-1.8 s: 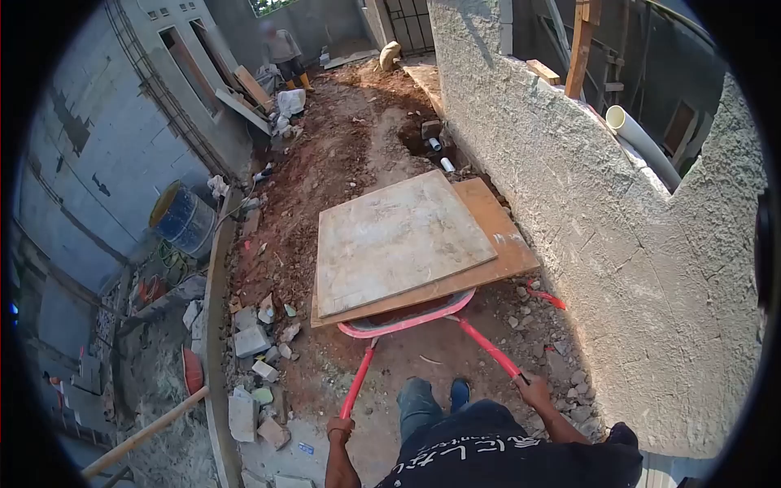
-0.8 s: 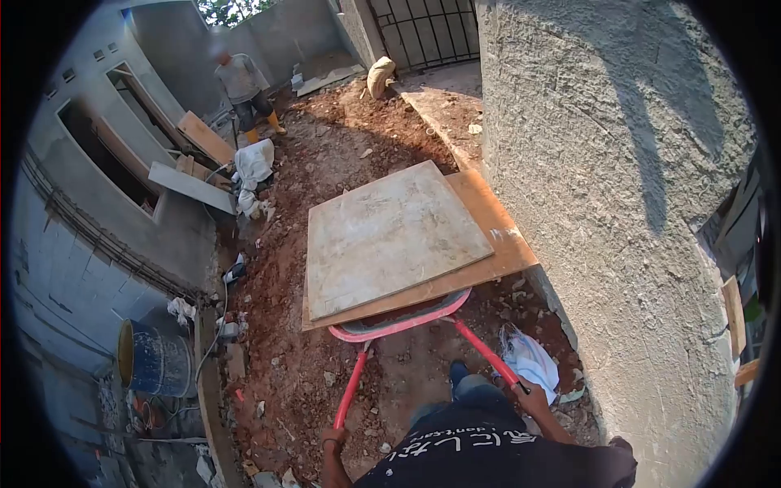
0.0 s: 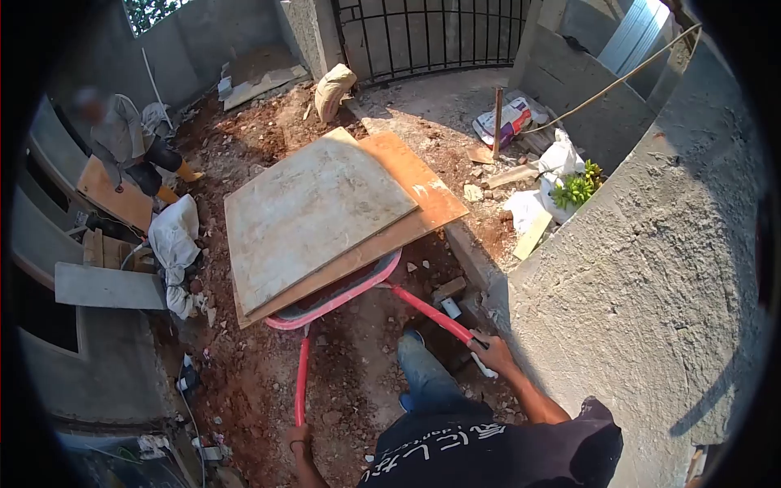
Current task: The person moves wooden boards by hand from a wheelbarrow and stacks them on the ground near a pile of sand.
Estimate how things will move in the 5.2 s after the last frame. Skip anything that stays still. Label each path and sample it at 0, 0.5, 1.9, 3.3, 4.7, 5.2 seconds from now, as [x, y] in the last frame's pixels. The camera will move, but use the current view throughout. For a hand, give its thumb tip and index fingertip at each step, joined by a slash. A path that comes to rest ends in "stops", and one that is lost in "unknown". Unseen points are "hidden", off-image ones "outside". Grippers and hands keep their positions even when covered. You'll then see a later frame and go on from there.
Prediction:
red wheelbarrow: [338, 298] [294, 194] [247, 95] [261, 83] stops
pale square wooden board: [314, 217] [272, 123] [239, 58] [252, 56] [259, 76] [259, 76]
orange-brown plywood board: [417, 201] [359, 121] [288, 60] [294, 55] [283, 73] [283, 73]
left hand: [307, 426]/[308, 430] [260, 284]/[259, 291] [210, 112]/[207, 117] [241, 91]/[237, 96] [244, 42]/[245, 45] [223, 49]/[222, 53]
right hand: [472, 344]/[476, 330] [375, 175]/[380, 172] [274, 63]/[279, 63] [290, 60]/[293, 63] [232, 90]/[237, 93] [221, 85]/[228, 87]

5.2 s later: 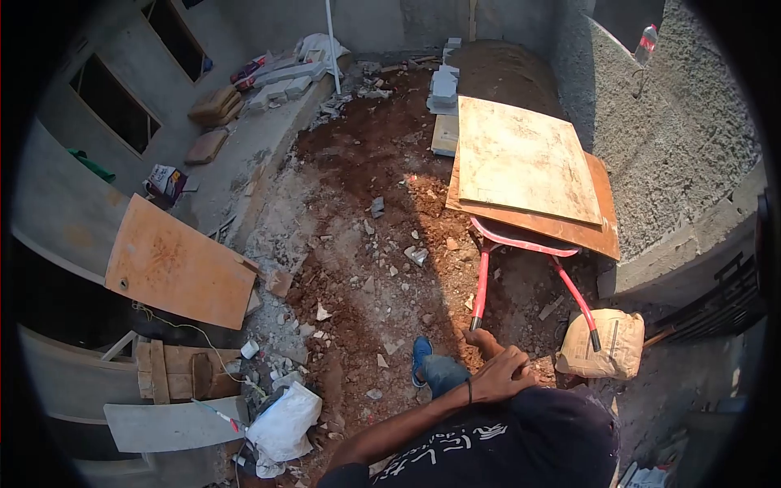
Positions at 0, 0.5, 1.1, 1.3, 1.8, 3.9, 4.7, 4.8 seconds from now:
left hand: [534, 376]/[521, 371] [504, 328]/[500, 317] [408, 131]/[405, 134] [398, 102]/[396, 107] [409, 51]/[410, 59] [411, 77]/[413, 79] [401, 87]/[402, 90] [399, 91]/[400, 94]
right hand: [457, 317]/[469, 320] [467, 286]/[481, 296] [427, 180]/[440, 192] [418, 166]/[429, 176] [428, 117]/[434, 127] [474, 102]/[479, 114] [472, 95]/[475, 104] [472, 99]/[475, 107]

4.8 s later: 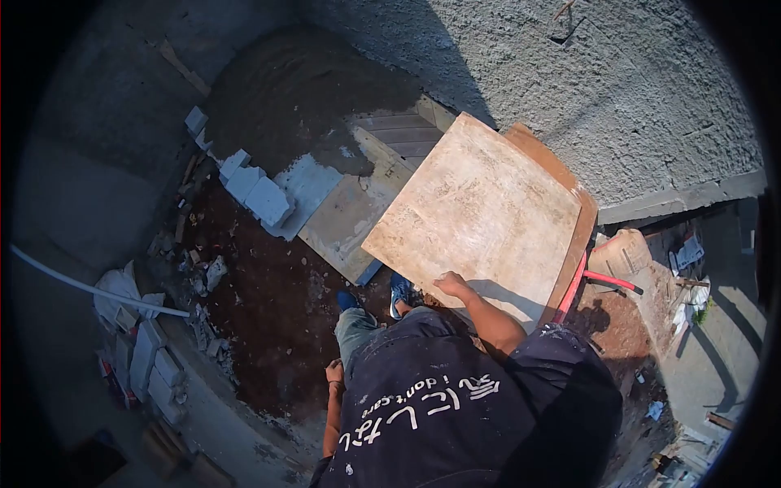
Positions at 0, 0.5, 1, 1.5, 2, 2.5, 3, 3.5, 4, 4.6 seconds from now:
red wheelbarrow: [572, 288] [572, 288] [572, 288] [572, 288] [572, 288] [572, 288] [572, 288] [572, 288] [565, 301] [580, 325]
pale square wooden board: [476, 220] [476, 220] [476, 220] [476, 220] [476, 220] [476, 220] [476, 220] [476, 220] [582, 283] [629, 316]
orange-brown plywood board: [583, 223] [583, 223] [583, 223] [583, 223] [583, 223] [583, 223] [583, 223] [583, 223] [569, 244] [592, 265]
left hand: [340, 361]/[340, 357] [337, 347]/[339, 342] [354, 341]/[356, 339] [328, 325]/[326, 320] [416, 379]/[418, 375] [479, 423]/[477, 420] [499, 396]/[495, 394] [595, 386]/[587, 385] [604, 374]/[596, 379] [596, 405]/[590, 411]
right hand: [435, 282]/[441, 281] [447, 300]/[460, 300] [456, 293]/[460, 294] [445, 426]/[445, 425] [442, 451]/[445, 448] [522, 476]/[519, 474] [575, 438]/[572, 432] [651, 346]/[650, 339] [635, 295]/[634, 286] [651, 325]/[650, 325]

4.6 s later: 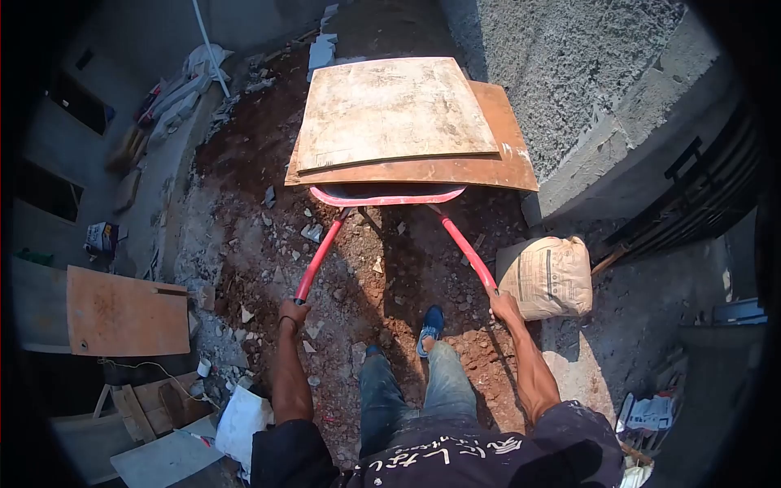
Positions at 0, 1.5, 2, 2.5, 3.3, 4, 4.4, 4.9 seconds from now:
red wheelbarrow: [388, 195] [407, 469] outside outside outside outside outside outside
pale square wooden board: [393, 112] outside outside outside outside outside [421, 459] [421, 459]
orange-brown plywood board: [458, 168] [479, 420] [475, 483] outside outside outside outside outside
left hand: [309, 305]/[300, 307] outside outside outside outside outside outside outside
right hand: [487, 284]/[494, 307] outside outside outside outside outside outside outside

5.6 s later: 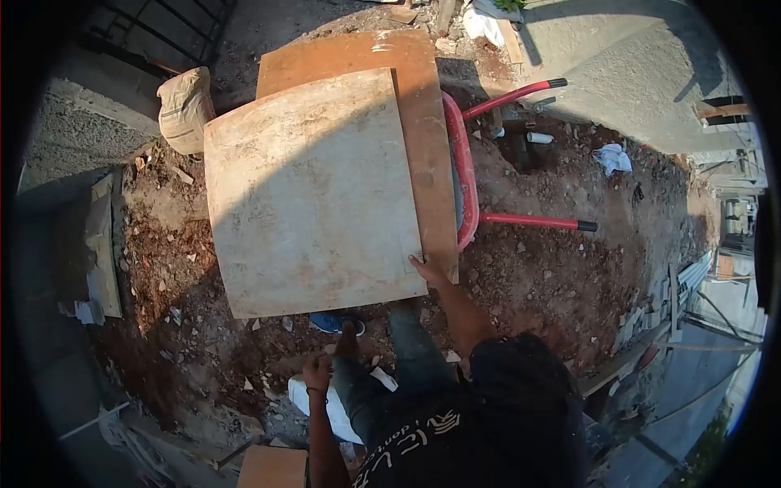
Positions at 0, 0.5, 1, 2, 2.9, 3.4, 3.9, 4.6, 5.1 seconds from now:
pale square wooden board: [314, 198] [314, 196] [302, 203] [185, 302] [189, 375] [153, 354] [135, 342] [137, 350] [128, 337]
orange-brown plywood board: [421, 152] [431, 148] [407, 136] [312, 223] [268, 180] [222, 153] [211, 165] [233, 147] [198, 158]
left hand: [323, 358]/[326, 353] [381, 288]/[390, 286] [333, 301]/[339, 296] [154, 397]/[153, 395] [206, 458]/[202, 461] [172, 437]/[168, 434] [155, 431]/[155, 421] [155, 436]/[163, 430] [148, 433]/[160, 432]
right hand: [411, 256]/[423, 253] [442, 212]/[445, 209] [423, 212]/[422, 211] [332, 305]/[339, 286] [107, 208]/[131, 190] [153, 88]/[155, 87] [131, 103]/[132, 103] [143, 74]/[146, 75] [108, 94]/[120, 93]

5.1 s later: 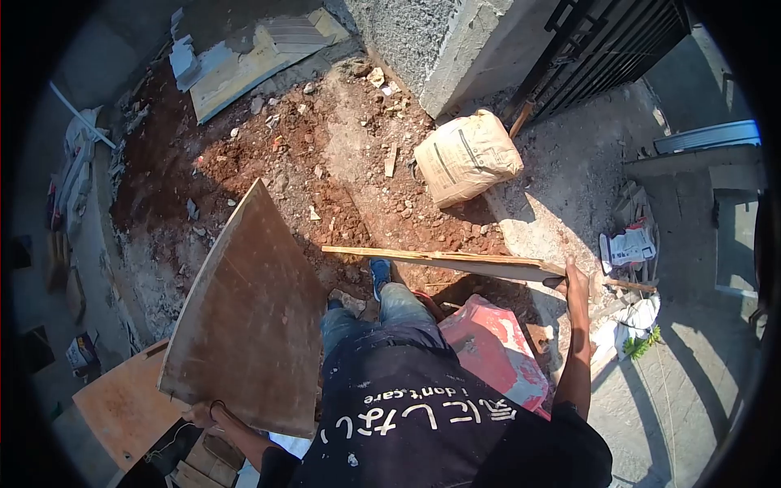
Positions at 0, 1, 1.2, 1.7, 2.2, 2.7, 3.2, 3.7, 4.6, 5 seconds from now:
pale square wooden board: [246, 323] [269, 336] [267, 333] [269, 334] [248, 325] [240, 323] [218, 291] [232, 261] [238, 272] [240, 280]
orange-brown plywood board: [451, 261] [336, 188] [366, 205] [369, 215] [383, 208] [285, 141] [201, 86] [193, 61] [215, 103] [232, 116]
left hand: [187, 412]/[196, 413] [250, 460]/[246, 455] [252, 457]/[249, 456] [245, 450]/[241, 450] [220, 440]/[222, 429] [213, 430]/[210, 430] [192, 396]/[191, 398] [197, 380]/[198, 382] [216, 380]/[216, 382] [219, 393]/[219, 398]
right hand: [566, 261]/[558, 266] [350, 197]/[353, 197] [344, 186]/[352, 184] [403, 244]/[410, 222] [416, 230]/[423, 224] [322, 144]/[332, 133] [239, 75]/[241, 69] [222, 44]/[224, 38] [249, 71]/[251, 68] [265, 82]/[264, 82]

